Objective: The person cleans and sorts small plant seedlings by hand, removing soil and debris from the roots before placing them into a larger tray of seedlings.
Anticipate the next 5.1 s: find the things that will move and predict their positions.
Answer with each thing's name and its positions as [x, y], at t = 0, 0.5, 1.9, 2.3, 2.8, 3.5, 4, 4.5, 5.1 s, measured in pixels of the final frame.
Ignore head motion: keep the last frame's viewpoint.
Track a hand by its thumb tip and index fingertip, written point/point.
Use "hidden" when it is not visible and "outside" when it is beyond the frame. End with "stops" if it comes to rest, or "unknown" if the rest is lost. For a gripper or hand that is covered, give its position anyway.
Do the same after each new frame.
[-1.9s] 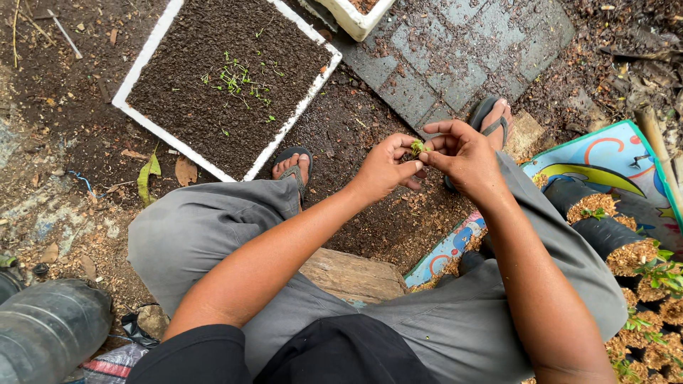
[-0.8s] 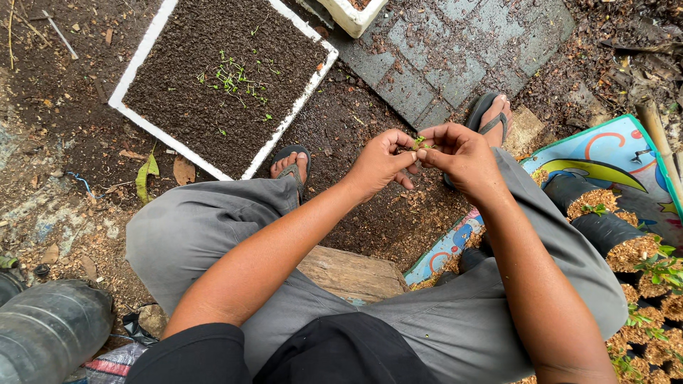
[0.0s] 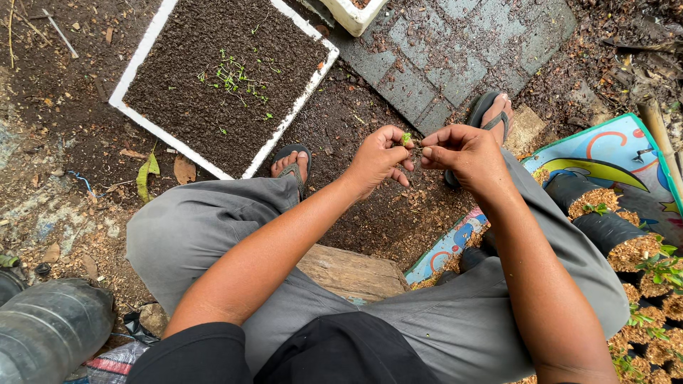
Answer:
small clump of green seedlings with soil: [408, 141] [405, 137] [420, 151] [423, 149] [421, 147] [413, 151] [394, 147] [402, 156] [405, 162]
right hand: [422, 151]/[426, 142] [435, 147]/[438, 138] [421, 158]/[417, 129] [420, 156]/[421, 123] [420, 156]/[420, 122] [420, 157]/[421, 148] [432, 153]/[431, 146] [427, 161]/[421, 160] [408, 162]/[409, 160]

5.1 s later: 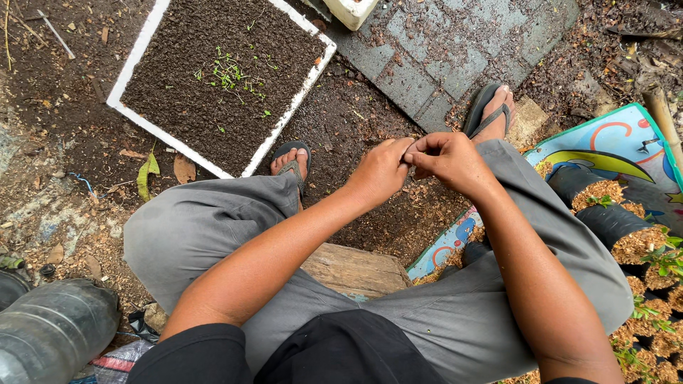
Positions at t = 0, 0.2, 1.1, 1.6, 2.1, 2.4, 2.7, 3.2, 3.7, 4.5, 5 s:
left hand: [404, 160]/[411, 141] [408, 159]/[411, 148] [400, 148]/[399, 141] [321, 123]/[322, 132] [378, 242]/[372, 239] [383, 218]/[381, 205] [343, 117]/[373, 127] [15, 203]/outside [244, 293]/[217, 278] [285, 258]/[281, 263] [265, 248]/[253, 234]
right hand: [407, 158]/[408, 156] [416, 150]/[416, 148] [428, 142]/[428, 140] [441, 183]/[441, 180] [458, 160]/[458, 158] [333, 120]/[332, 80] [335, 170]/[326, 130] [319, 323]/[336, 319] outside [522, 353]/[525, 344] outside

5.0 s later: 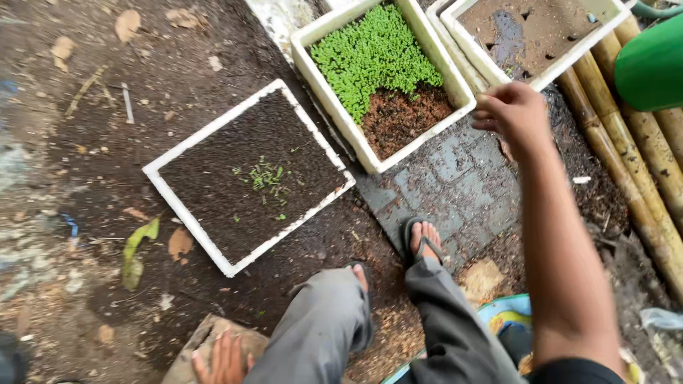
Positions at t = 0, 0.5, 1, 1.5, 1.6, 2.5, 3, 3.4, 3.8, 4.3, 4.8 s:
small clump of green seedlings with reddish soil: hidden hidden hidden hidden [391, 93] [355, 207] [352, 208] [357, 207] stops
left hand: [248, 354]/[238, 337] [351, 312]/[347, 307] [340, 308]/[327, 315] [350, 171]/[336, 154] [383, 168]/[370, 153] [362, 209]/[346, 199] [362, 214]/[335, 200] [366, 210]/[343, 194] [360, 207]/[348, 197] [362, 201]/[351, 194] [368, 204]/[357, 195]
right hand: [479, 98]/[482, 101] [419, 116]/[413, 103] [379, 109]/[382, 111] [392, 92]/[388, 91] [395, 90]/[390, 90] [365, 196]/[353, 195] [362, 207]/[358, 204] [364, 206]/[361, 203] [365, 199]/[364, 196] stops

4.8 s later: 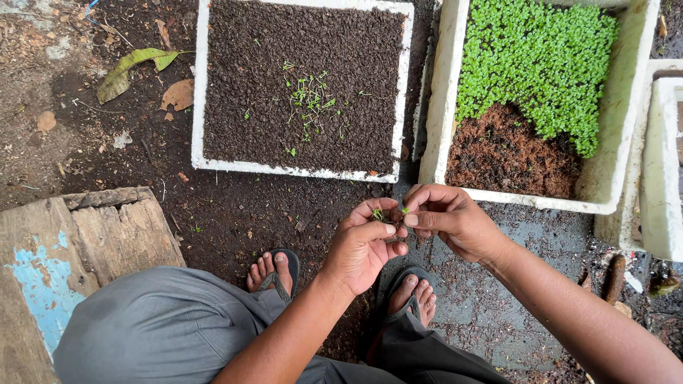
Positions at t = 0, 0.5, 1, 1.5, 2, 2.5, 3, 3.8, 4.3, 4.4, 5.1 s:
small clump of green seedlings with reddish soil: [386, 217] [384, 217] [381, 222] [391, 229] [395, 224] [395, 225] [388, 229] [390, 218] stops
left hand: [396, 228]/[395, 204] [398, 224]/[395, 208] [402, 232]/[395, 209] [400, 239]/[394, 202] [410, 237]/[402, 214] [401, 228]/[399, 216] [386, 214]/[382, 209] [403, 227]/[398, 205] [397, 224]/[396, 206] [396, 223]/[394, 206] [396, 229]/[403, 197]
right hand: [403, 221]/[405, 215] [402, 223]/[402, 217] [438, 197]/[427, 193] [396, 236]/[390, 212] [408, 229]/[398, 206] [410, 229]/[399, 202] [409, 248]/[391, 216] [411, 230]/[398, 198] [427, 225]/[413, 192] [434, 223]/[418, 189] [424, 225]/[410, 196]

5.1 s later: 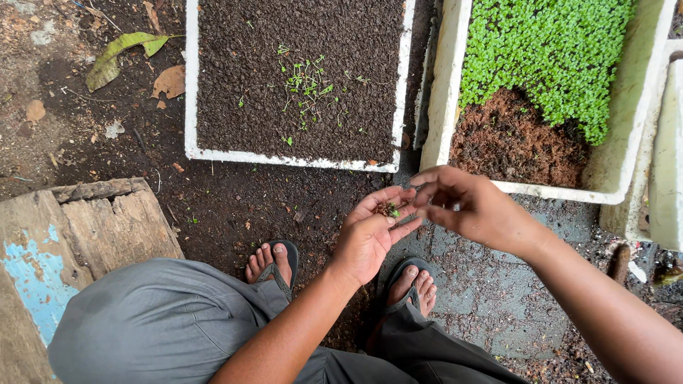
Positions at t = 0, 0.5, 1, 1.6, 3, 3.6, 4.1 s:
small clump of green seedlings with reddish soil: [387, 210] [396, 217] [402, 226] [395, 231] [397, 226] [404, 222] [403, 223]
left hand: [395, 221]/[403, 188] [407, 227]/[410, 182] [403, 216]/[410, 204] [400, 220]/[400, 214] [396, 212]/[402, 205] stops
right hand: [424, 218]/[410, 187] [407, 221]/[401, 197] [415, 218]/[403, 198] [424, 213]/[412, 195] [407, 228]/[393, 200] [416, 219]/[403, 192] [414, 222]/[400, 193]

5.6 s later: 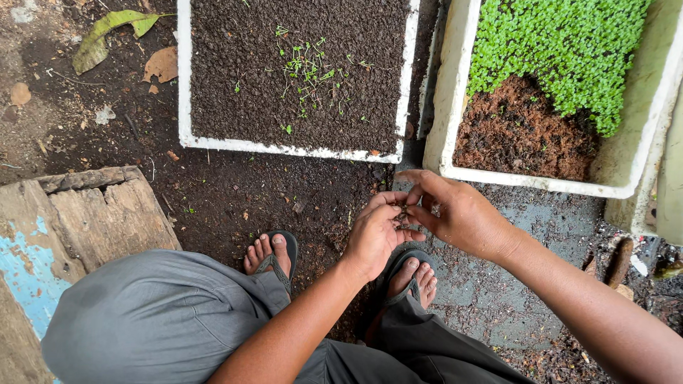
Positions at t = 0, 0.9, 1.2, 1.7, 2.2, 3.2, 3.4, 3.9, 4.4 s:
small clump of green seedlings with reddish soil: [402, 215] [403, 211] [405, 214] [406, 219] [405, 220] [386, 225] [379, 226] hidden hidden
left hand: [399, 207]/[405, 199] [400, 207]/[404, 196] [403, 205]/[407, 198] [409, 209]/[405, 200] [406, 216]/[403, 206] [396, 207]/[391, 208] [390, 208]/[386, 213] outside [395, 303]/[391, 285]
right hand: [412, 212]/[398, 177] [441, 228]/[423, 204] [414, 218]/[404, 180] [415, 217]/[398, 184] [416, 215]/[400, 183] [432, 185]/[422, 164] [431, 276]/[419, 259] [401, 293]/[406, 293] [646, 121]/[645, 128]

